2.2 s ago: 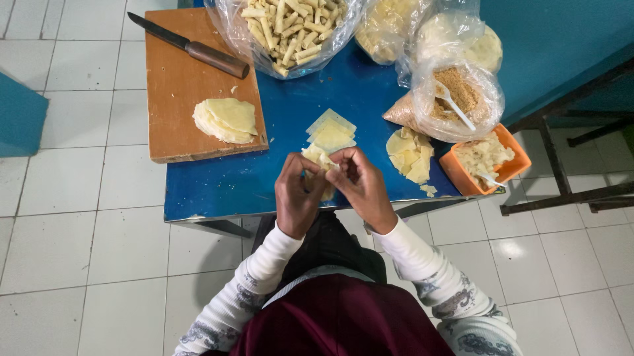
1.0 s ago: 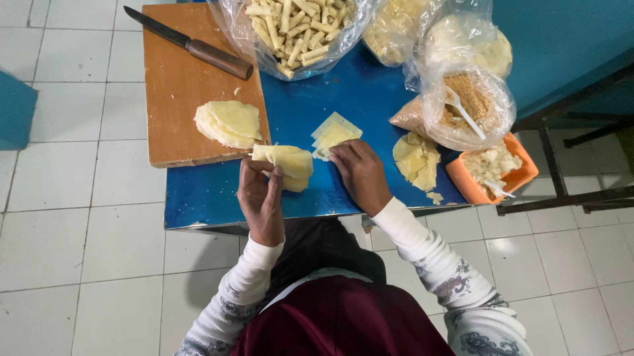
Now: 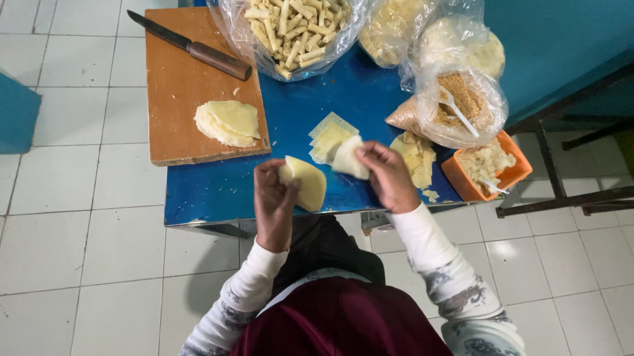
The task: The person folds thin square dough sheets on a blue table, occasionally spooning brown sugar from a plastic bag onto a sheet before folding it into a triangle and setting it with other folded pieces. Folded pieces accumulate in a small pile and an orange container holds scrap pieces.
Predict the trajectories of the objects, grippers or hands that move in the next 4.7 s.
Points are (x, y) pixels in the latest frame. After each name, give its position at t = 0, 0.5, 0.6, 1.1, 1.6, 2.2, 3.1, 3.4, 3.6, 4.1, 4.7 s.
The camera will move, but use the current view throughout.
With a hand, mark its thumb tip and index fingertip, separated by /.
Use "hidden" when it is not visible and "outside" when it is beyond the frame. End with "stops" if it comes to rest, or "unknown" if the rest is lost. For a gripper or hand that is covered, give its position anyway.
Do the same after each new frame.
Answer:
hand-sized stack of thin yellow dough sheets: (304, 182) (293, 177) (293, 175) (306, 162) (310, 171) (292, 164) (304, 162) (308, 171) (305, 173) (304, 172) (287, 169)
thin pale dough sheet: (350, 158) (333, 152) (333, 152) (341, 145) hidden hidden hidden hidden hidden hidden hidden
thin pale dough sheet: hidden hidden hidden hidden (321, 161) (356, 145) hidden hidden hidden hidden hidden
thin pale dough sheet: hidden hidden hidden hidden hidden hidden hidden (313, 162) (312, 165) (337, 157) (339, 167)
left hand: (298, 181)/(282, 164) (281, 177)/(278, 165) (279, 178)/(280, 165) (298, 169)/(298, 163) (304, 173)/(301, 168) (272, 171)/(272, 158) (302, 171)/(299, 161) (300, 173)/(301, 163) (316, 172)/(309, 162) (297, 173)/(294, 161) (279, 170)/(276, 158)
right hand: (362, 153)/(359, 152) (340, 163)/(338, 157) (341, 166)/(337, 159) (312, 174)/(318, 160) (325, 163)/(328, 162) (361, 150)/(362, 150) (312, 175)/(316, 163) (325, 167)/(321, 166) (326, 170)/(321, 171) (356, 155)/(354, 156) (341, 184)/(343, 180)

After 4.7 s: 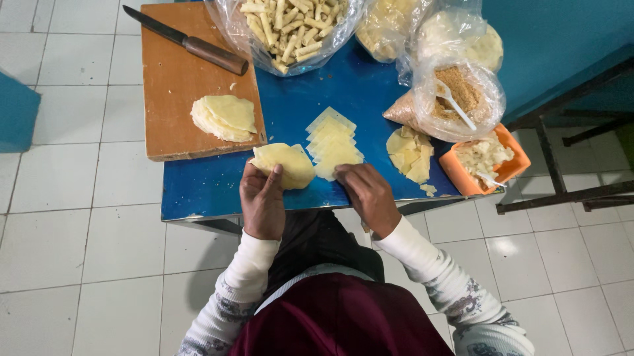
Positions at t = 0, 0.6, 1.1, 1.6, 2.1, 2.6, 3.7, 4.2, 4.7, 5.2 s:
hand-sized stack of thin yellow dough sheets: (285, 165) (302, 164) (313, 178) (311, 180) (298, 182) (288, 183) (304, 190) (279, 177) (293, 171) (307, 166)
thin pale dough sheet: (337, 162) (338, 148) hidden hidden hidden hidden hidden hidden hidden hidden
thin pale dough sheet: hidden hidden (335, 161) (319, 170) (342, 163) (358, 153) hidden hidden hidden hidden
thin pale dough sheet: hidden hidden hidden hidden hidden hidden (342, 170) (331, 169) (334, 171) (337, 156)
left hand: (277, 166)/(274, 154) (305, 171)/(305, 160) (318, 172)/(310, 161) (326, 180)/(313, 165) (300, 185)/(296, 166) (281, 179)/(279, 167) (295, 184)/(295, 177) (264, 176)/(264, 170) (278, 177)/(281, 167) (301, 173)/(306, 164)
right hand: (339, 179)/(341, 176) (313, 171)/(319, 162) (341, 165)/(336, 166) (328, 174)/(328, 171) (354, 154)/(350, 153) (368, 147)/(362, 149) (368, 161)/(347, 156) (342, 180)/(338, 176) (334, 194)/(333, 183) (321, 177)/(321, 172)

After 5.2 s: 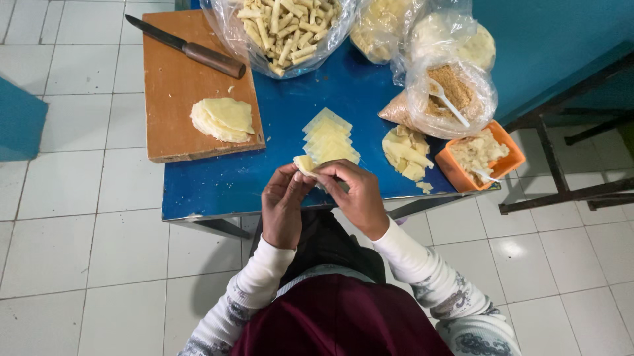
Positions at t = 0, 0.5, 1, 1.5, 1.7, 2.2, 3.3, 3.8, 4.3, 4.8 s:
hand-sized stack of thin yellow dough sheets: (306, 167) (311, 177) (300, 180) (275, 178) (284, 181) (309, 179) (291, 176) (315, 179) (327, 190) (327, 192)
thin pale dough sheet: hidden hidden (347, 166) (327, 172) (328, 173) (336, 160) hidden hidden hidden hidden
left hand: (299, 174)/(305, 165) (315, 180)/(309, 174) (293, 178)/(291, 176) (273, 175)/(266, 173) (285, 175)/(278, 173) (318, 172)/(308, 171) (278, 175)/(280, 176) (313, 180)/(313, 183) (326, 190)/(320, 185) (325, 193)/(320, 190)
right hand: (320, 177)/(320, 172) (325, 183)/(320, 184) (371, 155)/(370, 150) (329, 193)/(325, 185) (328, 196)/(323, 186) (318, 195)/(324, 179) (350, 190)/(344, 181) (325, 188)/(329, 179) (336, 186)/(331, 186) (335, 190)/(331, 189)

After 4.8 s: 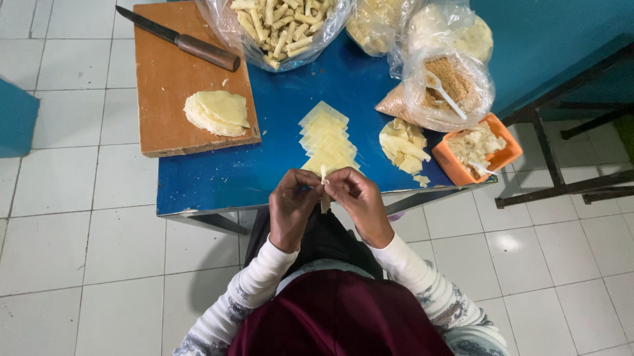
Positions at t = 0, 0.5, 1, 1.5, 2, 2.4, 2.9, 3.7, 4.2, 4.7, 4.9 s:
hand-sized stack of thin yellow dough sheets: (324, 186) (315, 185) (248, 166) (243, 120) (227, 108) (218, 110) stops
thin pale dough sheet: hidden (337, 180) (322, 172) (327, 173) (336, 174) stops
left hand: (322, 188)/(317, 185) (309, 184)/(303, 184) (241, 177)/(220, 158) (239, 126)/(217, 110) (213, 104)/(199, 61) (209, 110)/(197, 85) (251, 149)/(245, 131) (309, 198)/(313, 176) (331, 207)/(326, 177) (332, 206)/(324, 178) (328, 189)/(317, 152)
right hand: (332, 184)/(328, 184) (357, 177)/(351, 175) (334, 186)/(334, 182) (324, 197)/(323, 187) (419, 157)/(412, 144) (483, 167)/(478, 155) (441, 166)/(453, 152) (396, 177)/(388, 156) (369, 172)/(341, 153) (367, 168)/(329, 153) (364, 165)/(330, 148)

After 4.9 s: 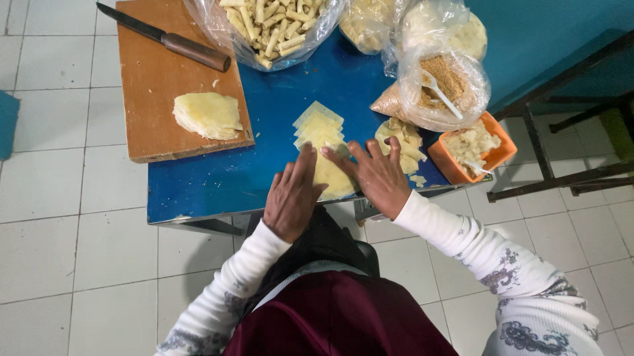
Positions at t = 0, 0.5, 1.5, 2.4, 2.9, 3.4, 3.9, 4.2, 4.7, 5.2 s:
left hand: (323, 189)/(311, 153) (321, 182)/(314, 153) (327, 175)/(314, 159) (327, 176)/(315, 159) (327, 174)/(314, 158) (312, 171)/(307, 155) (312, 197)/(313, 169) (324, 211)/(322, 181) stops
right hand: (359, 164)/(325, 148) (353, 159)/(320, 138) (360, 126)/(329, 107) (347, 129)/(310, 114) (361, 104)/(332, 85) (473, 197)/(462, 156) (391, 193)/(362, 171) (366, 170)/(349, 160) (374, 166)/(343, 145) (345, 150)/(302, 138)

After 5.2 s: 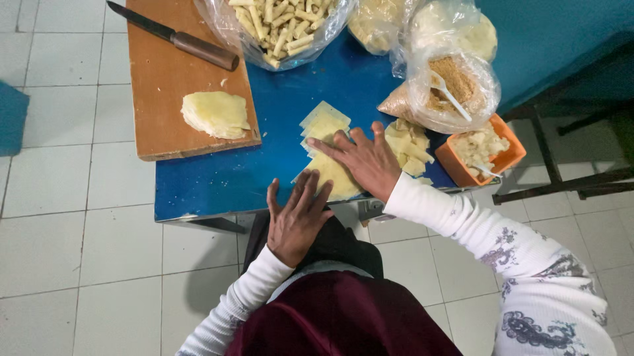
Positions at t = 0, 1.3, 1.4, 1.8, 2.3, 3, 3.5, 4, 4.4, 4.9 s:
white plastic spoon: (450, 96) (445, 93) (443, 94) (469, 92) (455, 97) (459, 104) (371, 172) (347, 185) (365, 183) (447, 90)
left hand: (330, 214)/(329, 182) (320, 189)/(310, 177) (318, 188)/(310, 179) (319, 187)/(316, 183) (317, 185)/(317, 182) (313, 188)/(313, 175) (315, 187)/(312, 173) (314, 185)/(310, 169) (318, 181)/(317, 166) (323, 202)/(321, 180)
right hand: (351, 150)/(308, 138) (455, 112)/(463, 101) (451, 114)/(459, 106) (492, 100)/(495, 102) (470, 109)/(471, 107) (485, 120)/(482, 114) (400, 180)/(394, 176) (381, 194)/(375, 187) (399, 191)/(396, 185) (459, 111)/(470, 91)

